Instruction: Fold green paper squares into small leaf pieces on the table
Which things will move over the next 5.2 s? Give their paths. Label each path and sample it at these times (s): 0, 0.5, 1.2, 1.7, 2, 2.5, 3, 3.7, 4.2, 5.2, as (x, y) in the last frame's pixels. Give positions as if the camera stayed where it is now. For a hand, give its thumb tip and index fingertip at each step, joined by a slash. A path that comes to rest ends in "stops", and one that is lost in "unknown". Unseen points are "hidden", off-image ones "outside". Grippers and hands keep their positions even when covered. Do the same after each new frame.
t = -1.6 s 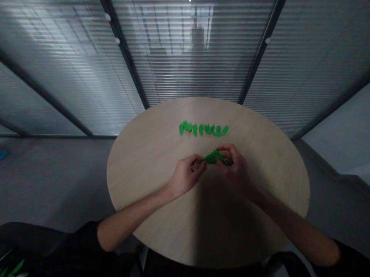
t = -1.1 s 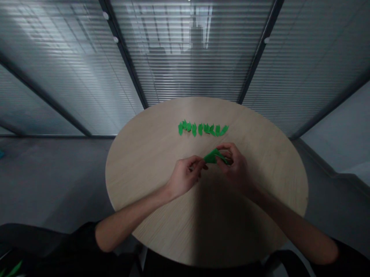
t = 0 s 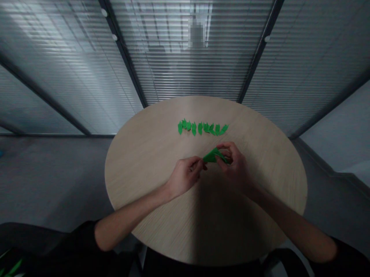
green folded paper: (214, 156) (213, 157) (214, 158) (215, 159) (216, 159) (216, 161) (215, 158) (210, 159) (207, 159) (206, 159)
left hand: (203, 161)/(206, 171) (202, 161)/(206, 170) (206, 162)/(208, 171) (209, 164)/(210, 166) (209, 163)/(210, 168) (211, 164)/(211, 166) (211, 164)/(210, 167) (207, 162)/(206, 158) (202, 165)/(205, 162) (203, 164)/(201, 156)
right hand: (215, 156)/(217, 148) (214, 157)/(215, 157) (214, 157)/(214, 158) (213, 159)/(214, 159) (211, 159)/(214, 159) (209, 161)/(211, 157) (214, 156)/(217, 155) (208, 163)/(211, 156) (209, 163)/(209, 159) (211, 161)/(210, 158)

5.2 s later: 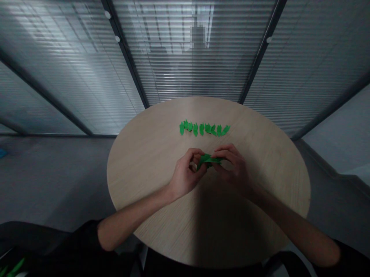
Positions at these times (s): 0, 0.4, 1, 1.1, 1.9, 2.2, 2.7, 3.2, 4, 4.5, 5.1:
green folded paper: (208, 160) (205, 160) (203, 164) (203, 164) (201, 164) (200, 163) (199, 163) (199, 162) (197, 163) stops
left hand: (205, 165)/(203, 157) (206, 164)/(209, 151) (211, 173)/(213, 159) (210, 171)/(211, 160) (205, 166)/(208, 162) (205, 166)/(206, 162) (203, 165)/(206, 162) stops

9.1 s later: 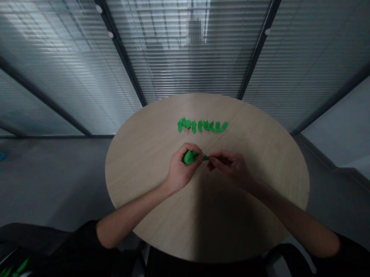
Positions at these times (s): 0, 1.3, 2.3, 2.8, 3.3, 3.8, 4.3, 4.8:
green folded paper: (192, 157) (194, 159) (196, 161) (200, 161) (202, 161) (204, 162) (206, 162) (207, 161)
left hand: (204, 155)/(199, 155) (204, 159)/(202, 158) (205, 162)/(206, 158) (205, 168)/(210, 153) (203, 168)/(213, 148) (204, 172)/(213, 146) (207, 174)/(215, 146) (207, 175)/(215, 145)

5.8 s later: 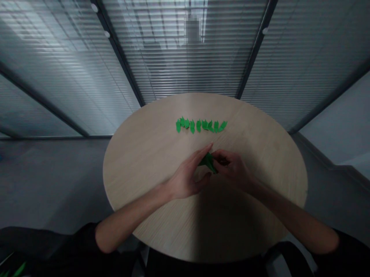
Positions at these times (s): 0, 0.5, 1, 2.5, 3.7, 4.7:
green folded paper: (209, 162) (207, 160) (202, 154) (210, 157) (212, 158) (212, 160)
left hand: (208, 176)/(214, 146) (209, 172)/(212, 150) (203, 160)/(204, 151) (204, 159)/(206, 157) (206, 158)/(202, 156) (206, 156)/(199, 156)
right hand: (209, 161)/(209, 164) (209, 159)/(207, 163) (207, 158)/(203, 159) (210, 158)/(211, 156) stops

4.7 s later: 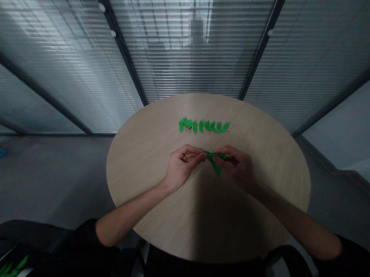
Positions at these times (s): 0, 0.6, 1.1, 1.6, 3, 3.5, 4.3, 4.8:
green folded paper: (214, 160) (214, 160) (214, 161) (215, 164) (213, 164) (214, 166) (212, 164) (206, 153)
left hand: (208, 156)/(202, 156) (208, 156)/(199, 156) (208, 157)/(199, 157) (207, 160)/(203, 163) (207, 158)/(202, 160) (209, 158)/(199, 156) (208, 158)/(204, 154) (201, 147)/(198, 149)
right hand: (213, 158)/(213, 156) (213, 159)/(212, 157) (211, 159)/(211, 158) (209, 161)/(211, 161) (212, 158)/(212, 164) (212, 158)/(213, 165) (211, 158)/(212, 165) (214, 157)/(212, 144)

